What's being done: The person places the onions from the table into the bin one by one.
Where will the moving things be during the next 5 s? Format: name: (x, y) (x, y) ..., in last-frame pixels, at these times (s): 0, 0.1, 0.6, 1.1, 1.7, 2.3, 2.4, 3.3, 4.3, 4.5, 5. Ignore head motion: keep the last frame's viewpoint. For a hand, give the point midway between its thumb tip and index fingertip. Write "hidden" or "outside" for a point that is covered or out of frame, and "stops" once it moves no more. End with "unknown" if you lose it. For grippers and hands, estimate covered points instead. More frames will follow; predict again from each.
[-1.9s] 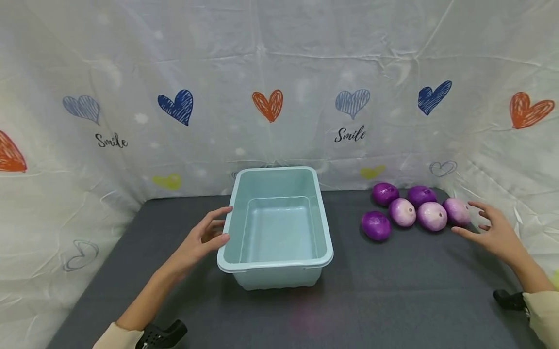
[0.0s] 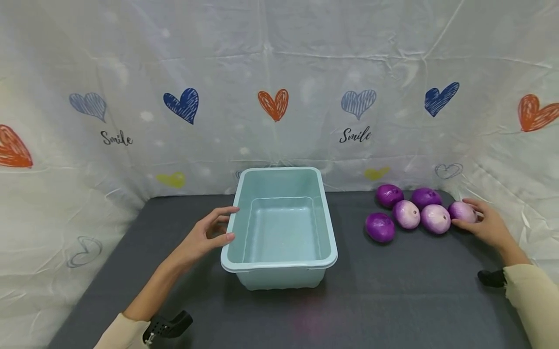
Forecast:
purple and white onion: (463, 214) (464, 214) (466, 204) (446, 190) (404, 184) (363, 180) (357, 179) (308, 185) (273, 256) stops
right hand: (435, 209) (436, 209) (441, 199) (423, 187) (385, 183) (346, 178) (341, 176) (291, 183) (338, 183) (351, 184) (378, 190)

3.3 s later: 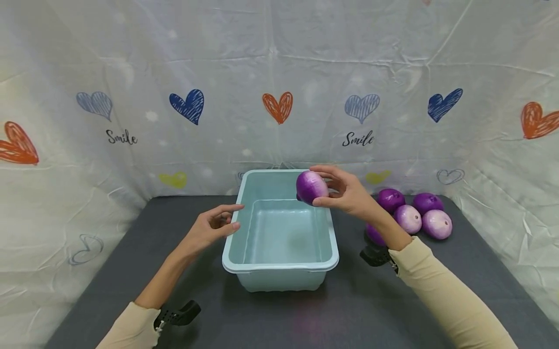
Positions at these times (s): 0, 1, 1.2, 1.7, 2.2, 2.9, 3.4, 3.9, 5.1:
purple and white onion: (312, 187) (276, 257) stops
purple and white onion: (437, 224) (437, 224) (437, 224) (437, 224) (437, 224) (437, 224) (437, 224) (442, 223) (445, 209)
right hand: (294, 185) (341, 186) (353, 187) (381, 193) (412, 200) (423, 214) (420, 216) (415, 217) (422, 205)

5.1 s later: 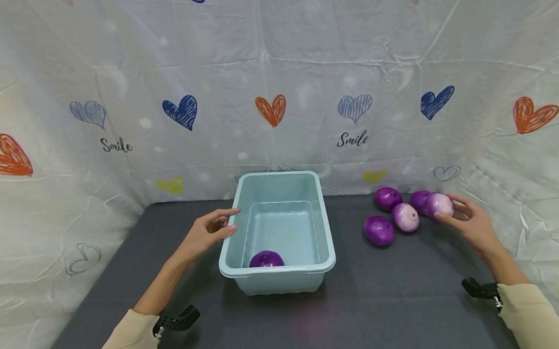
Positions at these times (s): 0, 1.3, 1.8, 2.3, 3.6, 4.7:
purple and white onion: (438, 207) (381, 192) (356, 189) (333, 187) (300, 252) (300, 252)
right hand: (419, 204) (365, 188) (341, 186) (318, 183) (310, 188) (386, 197)

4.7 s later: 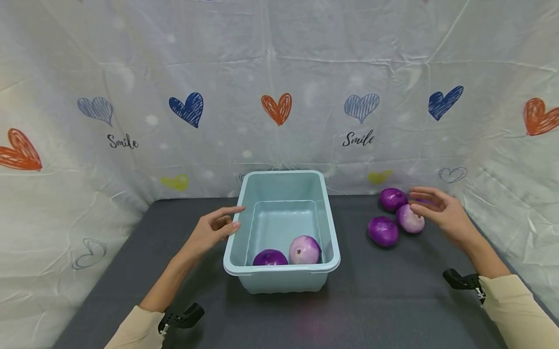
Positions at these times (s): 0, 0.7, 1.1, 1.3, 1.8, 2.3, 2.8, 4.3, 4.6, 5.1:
purple and white onion: (431, 204) (431, 204) (431, 204) (431, 204) (431, 204) (430, 204) (430, 204) (420, 200) (406, 199) (377, 196)
right hand: (392, 197) (423, 205) (425, 204) (423, 204) (416, 201) (410, 199) (405, 200) (399, 197) (385, 196) (357, 193)

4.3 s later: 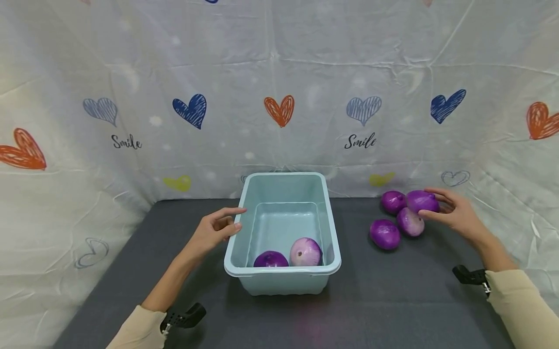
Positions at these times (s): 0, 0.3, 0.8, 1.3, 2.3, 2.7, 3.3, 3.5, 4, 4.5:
purple and white onion: (422, 203) (408, 202) (379, 198) (348, 197) (309, 206) (280, 239) stops
right hand: (401, 200) (387, 198) (359, 196) (328, 195) (298, 194) (313, 194) (347, 196) (355, 198) (378, 203) (393, 208)

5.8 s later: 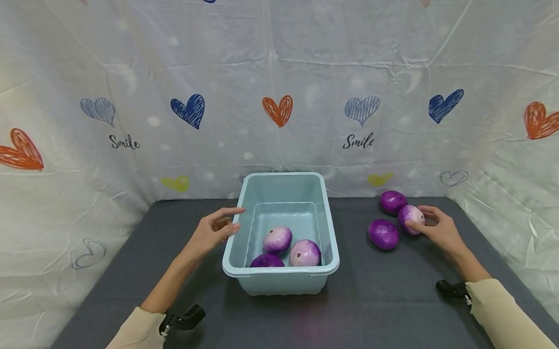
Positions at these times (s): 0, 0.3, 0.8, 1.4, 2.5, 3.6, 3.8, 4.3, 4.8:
purple and white onion: (411, 219) (414, 217) (414, 211) (403, 202) (364, 195) (318, 198) (266, 220) stops
right hand: (392, 213) (395, 212) (394, 206) (384, 196) (346, 190) (303, 193) (305, 193) (330, 192) (353, 203)

